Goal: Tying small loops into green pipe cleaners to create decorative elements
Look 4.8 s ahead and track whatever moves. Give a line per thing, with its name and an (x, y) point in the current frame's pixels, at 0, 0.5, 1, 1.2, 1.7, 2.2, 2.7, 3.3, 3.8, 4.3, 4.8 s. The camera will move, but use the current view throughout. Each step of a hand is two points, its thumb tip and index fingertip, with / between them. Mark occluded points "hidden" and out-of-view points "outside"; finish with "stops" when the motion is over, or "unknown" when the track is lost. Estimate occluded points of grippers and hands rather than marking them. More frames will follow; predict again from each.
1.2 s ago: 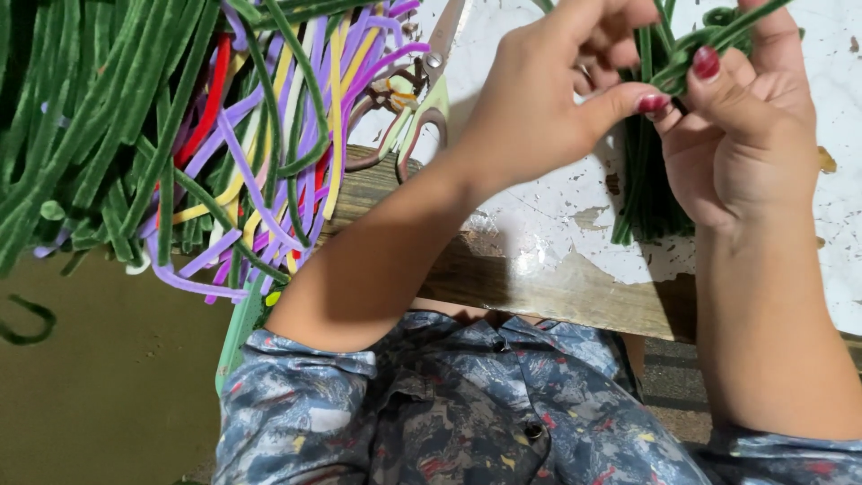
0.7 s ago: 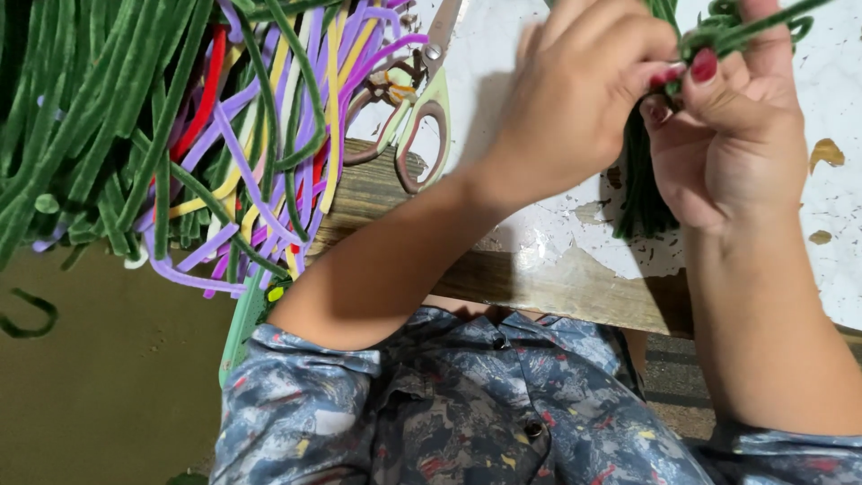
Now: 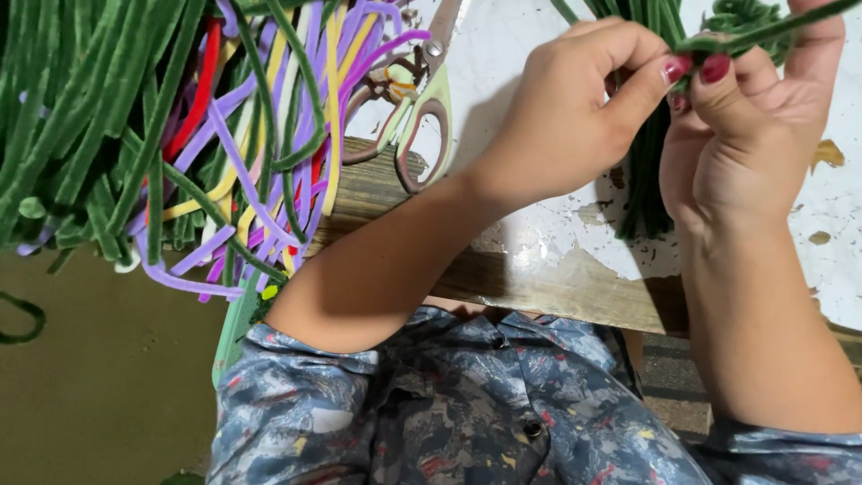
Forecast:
green pipe cleaner with small loops: (695, 54) (672, 63) (667, 59) (641, 62) (643, 79) (644, 97) (628, 103) (642, 74) (653, 74) (643, 109) (636, 89)
left hand: (670, 64)/(657, 88) (655, 44)/(638, 59) (652, 48)/(643, 52) (641, 22)/(629, 47) (652, 57)/(644, 58) (621, 60)/(680, 57) (602, 86)/(610, 91) (608, 80)/(615, 87) (612, 83)/(645, 65) (638, 94)/(646, 39) (608, 109)/(612, 112)
right hand: (695, 62)/outside (671, 57)/outside (670, 50)/(787, 10) (630, 88)/(747, 1) (657, 85)/outside (670, 103)/(688, 2) (647, 92)/outside (633, 84)/outside (661, 76)/outside (651, 108)/(697, 14) (668, 81)/(743, 36)

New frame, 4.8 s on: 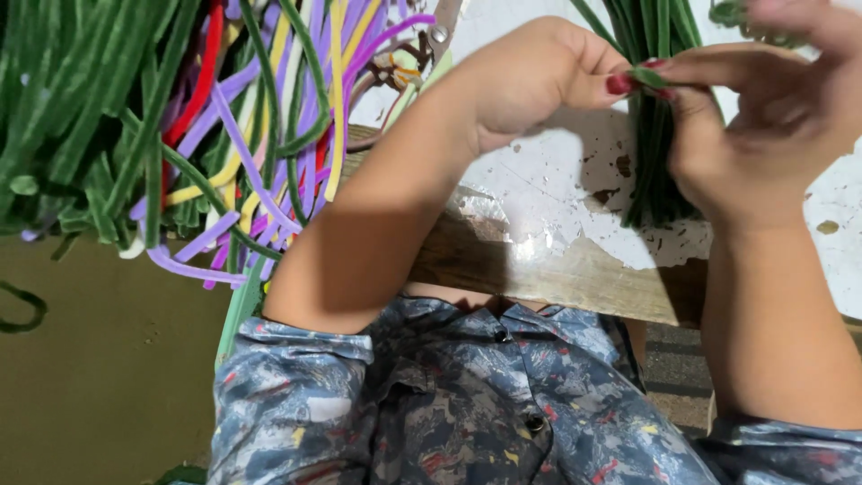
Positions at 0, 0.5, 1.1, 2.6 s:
green pipe cleaner with small loops: (646, 78) (677, 56) (657, 47) (681, 39)
left hand: (617, 100)/(621, 102) (660, 40)/(647, 49) (635, 28)/(635, 43) (657, 57)/(696, 53)
right hand: (679, 69)/(758, 22) (656, 60)/outside (654, 68)/outside (670, 55)/outside

